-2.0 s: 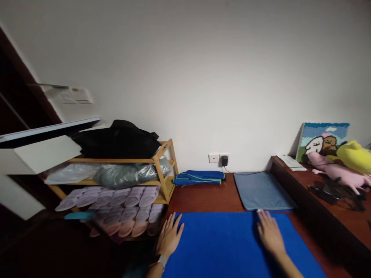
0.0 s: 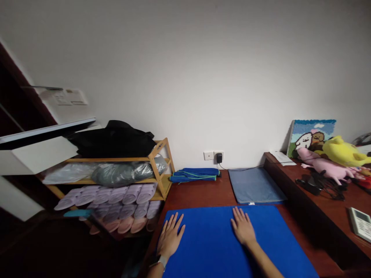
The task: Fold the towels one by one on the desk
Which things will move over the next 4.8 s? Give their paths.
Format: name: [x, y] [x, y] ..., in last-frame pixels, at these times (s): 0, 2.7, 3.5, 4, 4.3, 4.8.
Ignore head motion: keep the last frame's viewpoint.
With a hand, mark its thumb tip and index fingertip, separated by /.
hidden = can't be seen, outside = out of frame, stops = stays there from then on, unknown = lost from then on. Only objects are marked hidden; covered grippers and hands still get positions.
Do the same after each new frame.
bright blue towel: [231, 243] [188, 248] [181, 252] [180, 250] [207, 277] outside
right hand: [232, 220]/[233, 209] [161, 222]/[163, 218] [172, 213]/[169, 213] [218, 200]/[217, 197] [254, 215]/[248, 209] [271, 218]/[263, 213]

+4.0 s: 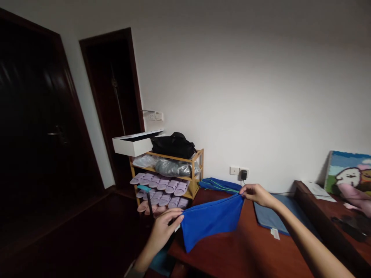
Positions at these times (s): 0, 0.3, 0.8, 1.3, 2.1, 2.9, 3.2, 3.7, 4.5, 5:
bright blue towel: [212, 220] [229, 237] [234, 245] [238, 238] [249, 240] [254, 221] [272, 246] [224, 238] stops
left hand: [183, 216]/[183, 216] [196, 215]/[194, 214] [202, 207]/[197, 206] [201, 204]/[197, 203] [213, 208]/[210, 205] [217, 192]/[213, 189] [232, 203]/[232, 205] [201, 236]/[199, 240] [196, 236]/[200, 237] [216, 226]/[217, 216]
right hand: [242, 195]/[241, 195] [267, 205]/[264, 206] [281, 212]/[276, 211] [291, 216]/[287, 215] [301, 220]/[295, 216] [313, 214]/[304, 207] [323, 201]/[320, 195] [221, 200]/[217, 197] [246, 251]/[248, 239] [243, 225]/[246, 217]

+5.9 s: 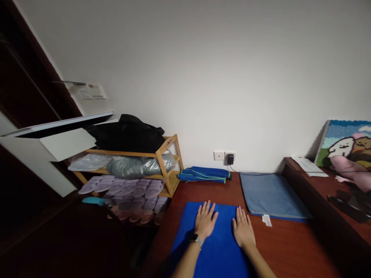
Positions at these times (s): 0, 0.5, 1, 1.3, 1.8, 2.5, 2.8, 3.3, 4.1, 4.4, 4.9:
left hand: [216, 213]/[215, 203] [198, 205]/[197, 196] [221, 220]/[219, 207] [195, 211]/[193, 200] [188, 246]/[187, 229] [230, 248]/[230, 230] [191, 241]/[188, 224] [226, 275]/[228, 251] [176, 269]/[176, 247] [210, 252]/[211, 234] [206, 243]/[205, 226]
right hand: [233, 219]/[237, 208] [233, 218]/[238, 208] [235, 219]/[238, 208] [234, 219]/[238, 208] [235, 238]/[239, 223] [235, 249]/[240, 233] [235, 249]/[240, 233] [239, 273]/[243, 252] [239, 275]/[243, 254] [241, 252]/[244, 235] [235, 222]/[239, 211]

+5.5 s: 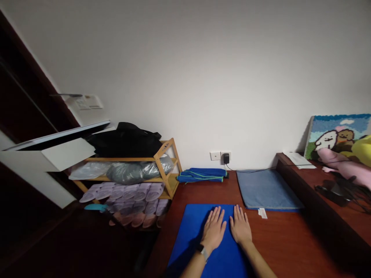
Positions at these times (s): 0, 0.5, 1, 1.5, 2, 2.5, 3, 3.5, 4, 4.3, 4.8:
left hand: [225, 224]/[224, 210] [200, 212]/[198, 203] [198, 212]/[196, 202] [205, 210]/[204, 200] [213, 217]/[212, 206] [191, 222]/[190, 209] [220, 233]/[217, 218] [183, 243]/[181, 227] [188, 250]/[186, 234] [207, 250]/[207, 231] [198, 256]/[195, 237]
right hand: [231, 218]/[235, 208] [231, 218]/[236, 208] [231, 215]/[234, 204] [232, 215]/[235, 204] [232, 215]/[235, 204] [233, 220]/[237, 208] [233, 234]/[237, 220] [234, 243]/[238, 228] [238, 253]/[241, 236] [235, 258]/[238, 240] [236, 259]/[239, 241]

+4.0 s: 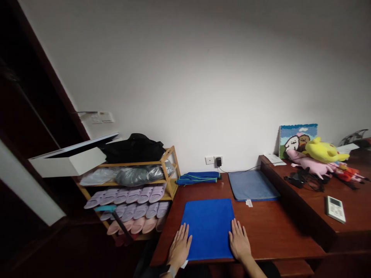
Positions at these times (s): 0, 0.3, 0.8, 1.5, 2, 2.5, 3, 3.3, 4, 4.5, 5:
left hand: [190, 237]/[187, 225] [206, 232]/[205, 219] [198, 238]/[195, 226] [195, 237]/[194, 223] [220, 239]/[218, 224] [187, 243]/[184, 229] [196, 227]/[195, 214] [223, 208]/[223, 200] [194, 209]/[191, 202] [223, 210]/[223, 201] [195, 212]/[191, 204]
right hand: [230, 232]/[232, 221] [228, 236]/[230, 225] [228, 236]/[230, 225] [228, 245]/[231, 233] [228, 246]/[230, 233] [226, 223]/[229, 214] [224, 208]/[227, 200] stops

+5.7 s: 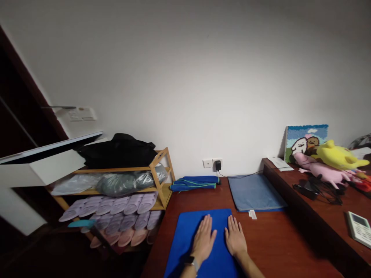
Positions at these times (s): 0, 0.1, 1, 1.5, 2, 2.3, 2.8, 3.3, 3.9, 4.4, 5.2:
left hand: [213, 232]/[211, 217] [224, 235]/[222, 220] [185, 241]/[180, 229] [227, 248]/[225, 231] [187, 253]/[182, 238] [188, 252]/[182, 237] [226, 266]/[225, 244] [180, 274]/[176, 254] outside/[217, 260] outside/[189, 255] [198, 269]/[198, 247]
right hand: [226, 229]/[228, 218] [226, 231]/[227, 219] [227, 239]/[231, 227] [228, 246]/[229, 232] [228, 245]/[232, 231] [229, 256]/[232, 239] [230, 263]/[230, 245] [230, 262]/[232, 244] outside/[233, 259] [230, 276]/[233, 257] [228, 248]/[232, 234]

